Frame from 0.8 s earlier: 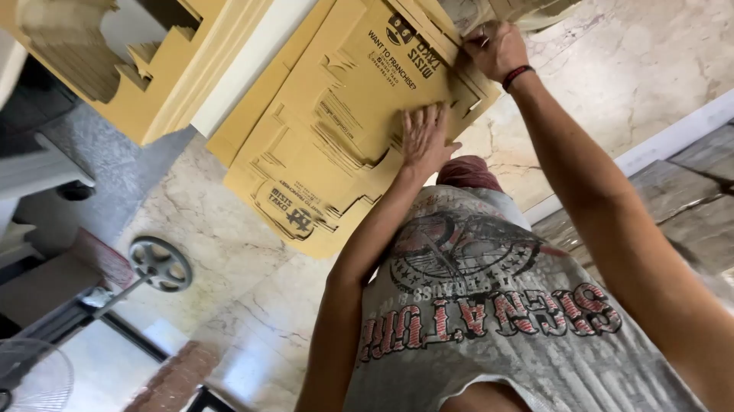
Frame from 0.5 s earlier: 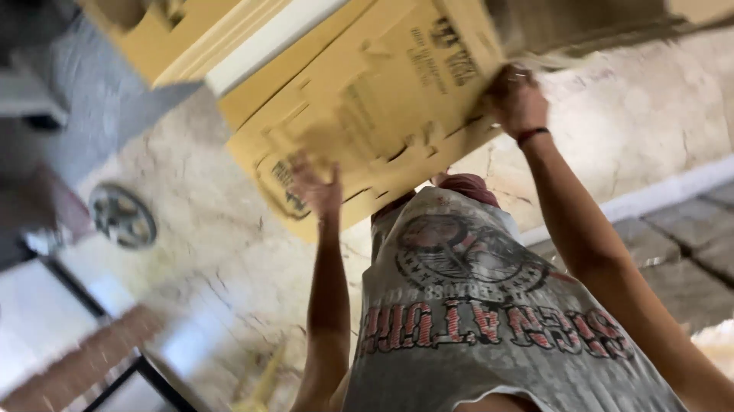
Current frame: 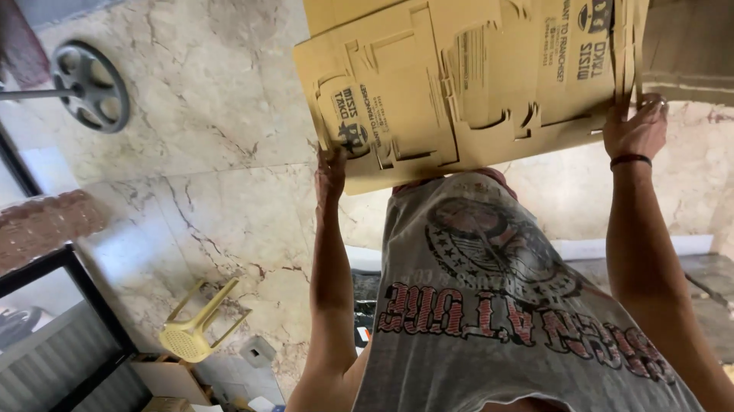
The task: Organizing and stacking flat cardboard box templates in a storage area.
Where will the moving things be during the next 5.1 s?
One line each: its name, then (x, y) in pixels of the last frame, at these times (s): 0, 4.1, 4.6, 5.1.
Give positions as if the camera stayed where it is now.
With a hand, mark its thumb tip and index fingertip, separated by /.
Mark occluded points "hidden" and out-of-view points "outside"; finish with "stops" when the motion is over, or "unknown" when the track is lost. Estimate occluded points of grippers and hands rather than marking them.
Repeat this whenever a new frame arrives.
die-cut cardboard offcut frame: (470, 92) outside outside outside

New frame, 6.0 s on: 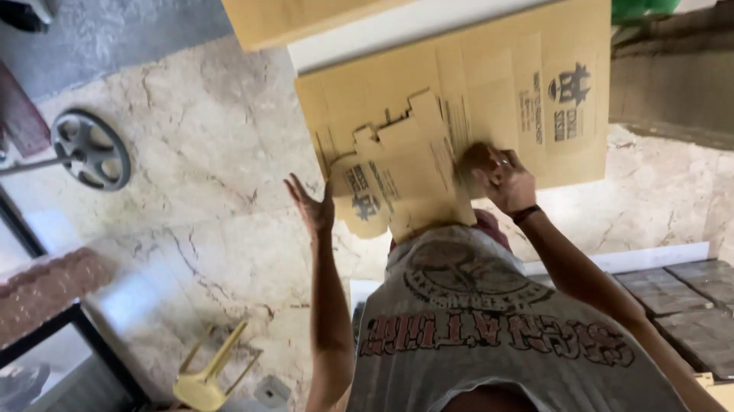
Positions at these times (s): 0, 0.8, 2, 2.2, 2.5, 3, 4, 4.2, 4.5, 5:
bunch of printed cardboard box templates: (401, 172) (408, 172) (449, 184) (472, 187) (518, 172) (516, 173) (466, 185) (458, 196) (466, 181) (505, 178)
left hand: (331, 183)/(290, 173) (346, 215)/(317, 204) (376, 152)/(380, 148) (396, 152)/(401, 143) (375, 190)/(337, 157) (356, 185)/(349, 170) (393, 175)/(394, 141) (401, 194)/(409, 169) (369, 190)/(369, 173) (356, 184)/(357, 176)
right hand: (476, 171)/(487, 145) (461, 173)/(470, 172) (507, 153)/(504, 155) (518, 169)/(532, 161) (562, 183)/(574, 192) (554, 198)/(556, 182) (502, 171)/(506, 145) (492, 180)/(486, 167) (521, 169)/(525, 162) (539, 188)/(546, 179)

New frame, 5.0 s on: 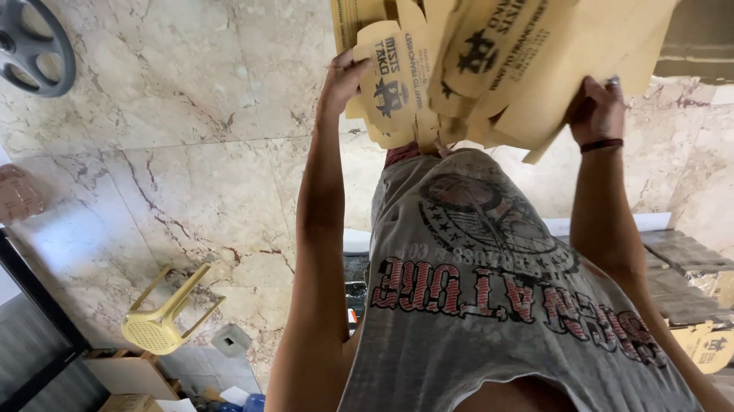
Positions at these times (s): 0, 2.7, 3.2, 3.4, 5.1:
bunch of printed cardboard box templates: (550, 63) (524, 56) (561, 67) (565, 70) (578, 19)
left hand: (375, 60)/(376, 53) (394, 25)/outside (393, 91)/(362, 35) (394, 91)/(363, 36) unknown
right hand: (583, 80)/(595, 68) (571, 39)/(584, 26) (573, 95)/(588, 88) (576, 95)/(585, 88) (617, 44)/(632, 27)

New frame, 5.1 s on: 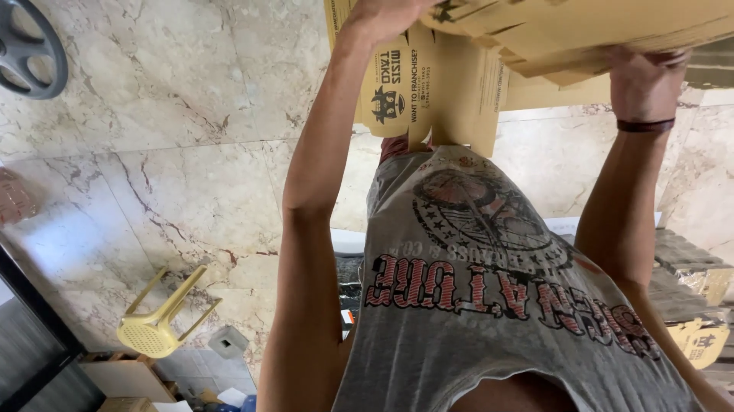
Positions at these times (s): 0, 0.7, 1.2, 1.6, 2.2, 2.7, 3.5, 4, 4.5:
bunch of printed cardboard box templates: (573, 32) (533, 33) (488, 90) (489, 125) (668, 75) (530, 30) (541, 32) (634, 141) (673, 290)
right hand: (612, 56)/(626, 40) (607, 50)/(630, 17) (554, 102)/(556, 105) (525, 133)/(531, 133) (652, 108)/(703, 98) (594, 44)/(604, 31) (583, 60)/(603, 41) (703, 241)/(703, 244) (649, 321)/(638, 311)

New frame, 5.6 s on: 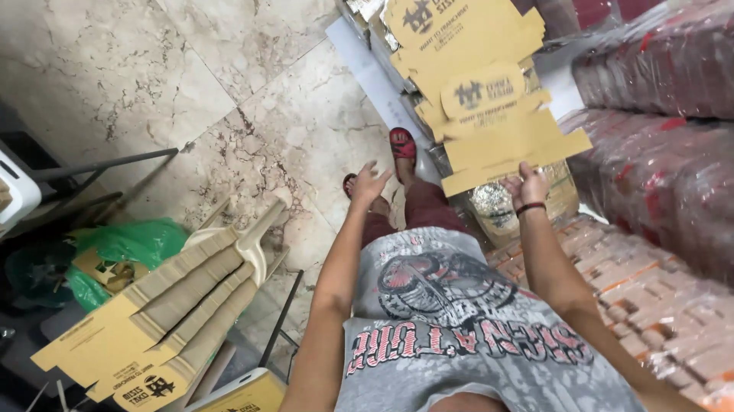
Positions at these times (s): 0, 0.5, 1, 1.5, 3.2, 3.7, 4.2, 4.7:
bunch of printed cardboard box templates: (505, 132) (527, 159) (542, 152) (552, 138) (342, 155) (286, 204) (303, 180) (158, 356)
left hand: (394, 167)/(376, 161) (413, 71)/(400, 73) (412, 71)/(405, 78) (398, 78)/(394, 75) (313, 251)/(305, 238) (297, 279)/(291, 259) (293, 284)/(298, 288) outside
right hand: (522, 162)/(529, 166) (552, 188)/(554, 191) (571, 184)/(571, 183) (580, 174)/(578, 172) (396, 98)/(410, 79) unknown

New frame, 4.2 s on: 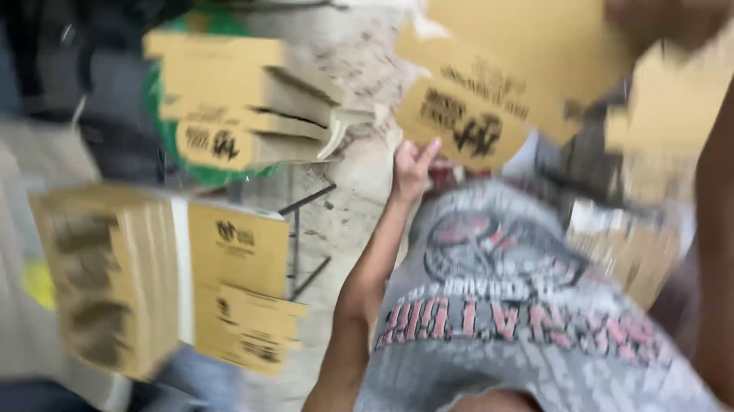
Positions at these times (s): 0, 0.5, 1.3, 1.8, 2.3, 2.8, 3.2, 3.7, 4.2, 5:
bunch of printed cardboard box templates: (516, 69) (262, 112) (236, 117) (236, 117) (236, 117) (236, 117) (236, 117) (236, 117) hidden hidden
bunch of printed cardboard box templates: (258, 332) (258, 332) (258, 332) (258, 332) (259, 319) (250, 332) (258, 320) (187, 311) (187, 106) (200, 65)
left hand: (435, 143)/(429, 152) (286, 229)/(253, 220) (402, 306)/(404, 312) (287, 352)/(282, 360) (286, 344)/(284, 345) (267, 357)/(254, 355) (287, 353)/(278, 356) (235, 334)/(228, 334) (200, 178)/(183, 169) (192, 143)/(190, 128)
right hand: (664, 8)/outside (343, 71)/(337, 63) unknown

